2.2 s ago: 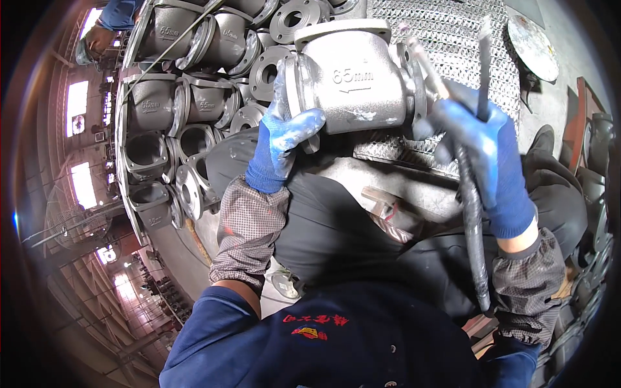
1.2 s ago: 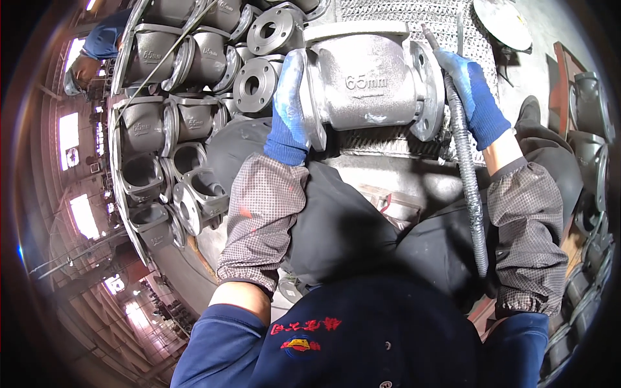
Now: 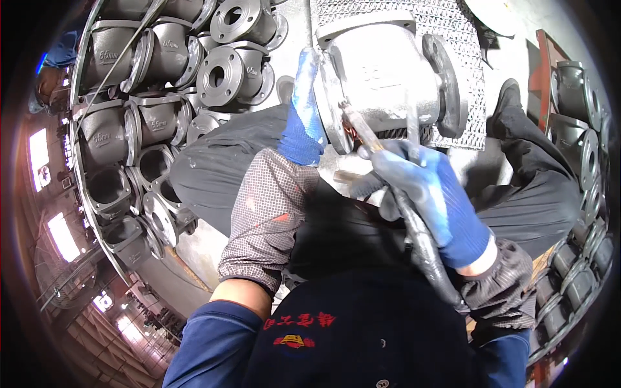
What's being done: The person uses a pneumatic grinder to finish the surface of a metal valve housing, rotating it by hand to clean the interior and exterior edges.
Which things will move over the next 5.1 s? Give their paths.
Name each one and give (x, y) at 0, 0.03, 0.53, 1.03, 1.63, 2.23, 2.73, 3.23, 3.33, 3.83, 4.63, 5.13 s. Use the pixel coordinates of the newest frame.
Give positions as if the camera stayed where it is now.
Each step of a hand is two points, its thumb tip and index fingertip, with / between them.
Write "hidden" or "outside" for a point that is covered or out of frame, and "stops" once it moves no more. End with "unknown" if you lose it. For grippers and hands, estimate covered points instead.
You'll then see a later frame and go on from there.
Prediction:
silver 65mm valve housing: (382, 80) (384, 79) (390, 84) (384, 83) (376, 69) (380, 74) (375, 72) (376, 72) (376, 72) (377, 71) (377, 70) (381, 80)
pneumatic pencil grinder with hose: (374, 145) (373, 143) (366, 146) (370, 151) (309, 115) (304, 132) (307, 130) (308, 132) (307, 132) (311, 132) (272, 94) (306, 65)
thin flat metal scraper: (412, 126) (409, 128) (398, 134) (402, 140) (484, 110) (527, 95) (507, 57) (505, 52) (503, 52) (499, 48) outside (483, 40)
left hand: (307, 58)/(334, 51) (309, 58)/(334, 50) (312, 58)/(338, 56) (310, 61)/(331, 53) (287, 97)/(329, 78) (298, 98)/(312, 80) (317, 106)/(308, 82) (321, 111)/(308, 85) (319, 113)/(305, 86) (325, 114)/(306, 83) (260, 51)/(278, 42) (298, 48)/(314, 28)
right hand: (385, 150)/(368, 154) (376, 148)/(361, 151) (363, 175)/(350, 156) (373, 158)/(363, 159) (319, 129)/(317, 111) (515, 100)/(514, 92) (511, 69)/(508, 56) (507, 62)/(504, 48) (506, 61)/(502, 48) (501, 57)/(497, 49) (467, 26)/(466, 5) (470, 62)/(473, 37)

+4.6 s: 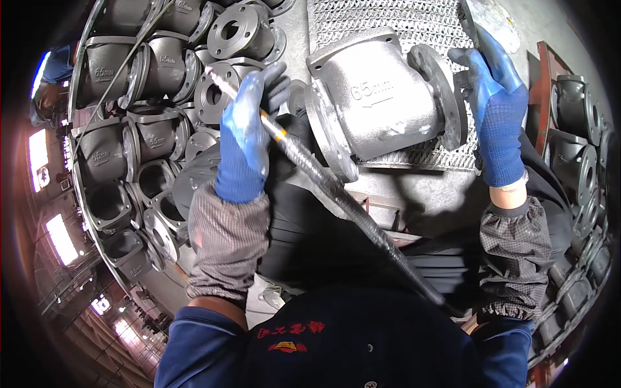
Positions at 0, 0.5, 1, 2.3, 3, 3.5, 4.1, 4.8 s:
silver 65mm valve housing: (376, 99) (380, 110) (392, 136) (397, 123) stops
pneumatic pencil grinder with hose: (269, 124) (304, 94) (312, 140) (300, 160) (305, 162) (304, 164) (306, 167) (309, 168)
thin flat metal scraper: (470, 24) (487, 67) (496, 103) (480, 247) (490, 243) (488, 246) (381, 174) (513, 220)
left hand: (255, 79)/(275, 67) (295, 77)/(312, 53) (314, 124)/(314, 87) (273, 117)/(320, 108) (272, 127)/(326, 114) (283, 120)/(328, 112) (290, 121)/(328, 114) (289, 120)/(324, 113)
right hand: (472, 54)/(473, 30) (472, 92)/(477, 65) (478, 129)/(484, 116) (405, 200)/(400, 171) (407, 203)/(400, 176) (409, 200)/(402, 173) (404, 202)/(404, 184) (412, 198)/(393, 172)

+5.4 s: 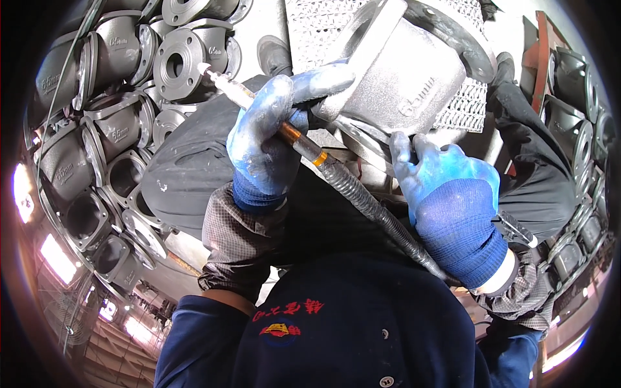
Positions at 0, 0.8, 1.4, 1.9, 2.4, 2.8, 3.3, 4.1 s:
pneumatic pencil grinder with hose: (300, 142) (300, 143) (300, 144) (302, 142) (301, 142) (301, 142) (300, 144) (291, 133)
thin flat metal scraper: (382, 139) (385, 141) (387, 141) (386, 140) (385, 139) (386, 140) (380, 137) (333, 163)
left hand: (264, 89)/(318, 76) (257, 85)/(325, 78) (256, 89)/(328, 80) (263, 90)/(332, 84) (266, 90)/(332, 81) (272, 86)/(330, 83) (265, 87)/(323, 72) (242, 73)/(309, 44)
right hand: (412, 172)/(404, 138) (423, 176)/(409, 139) (421, 174)/(415, 145) (424, 169)/(412, 144) (422, 177)/(410, 143) (426, 172)/(413, 145) (418, 176)/(404, 138) (350, 174)/(342, 134)

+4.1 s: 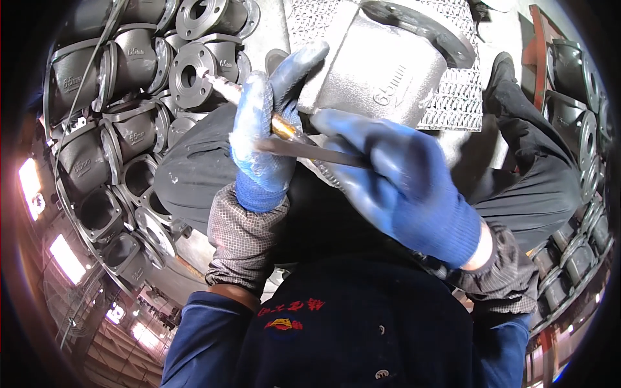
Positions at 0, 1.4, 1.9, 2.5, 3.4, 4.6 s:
silver 65mm valve housing: (380, 76) (418, 59) (426, 57) (412, 58) (392, 67) (381, 47)
pneumatic pencil grinder with hose: (288, 129) (514, 33) (508, 30) (494, 23) (485, 23) (408, 92)
thin flat metal scraper: (325, 154) hidden hidden hidden hidden (424, 55)
left hand: (245, 75)/(304, 51) outside (430, 105)/(368, 126) (412, 131)/(365, 116) (359, 114)/(341, 67) (325, 73)/(333, 45)
right hand: (340, 164)/(332, 128) (489, 20)/(480, 12) (481, 32)/(485, 1) (475, 25)/(474, 14) (467, 30)/(465, 20) (422, 102)/(405, 92)

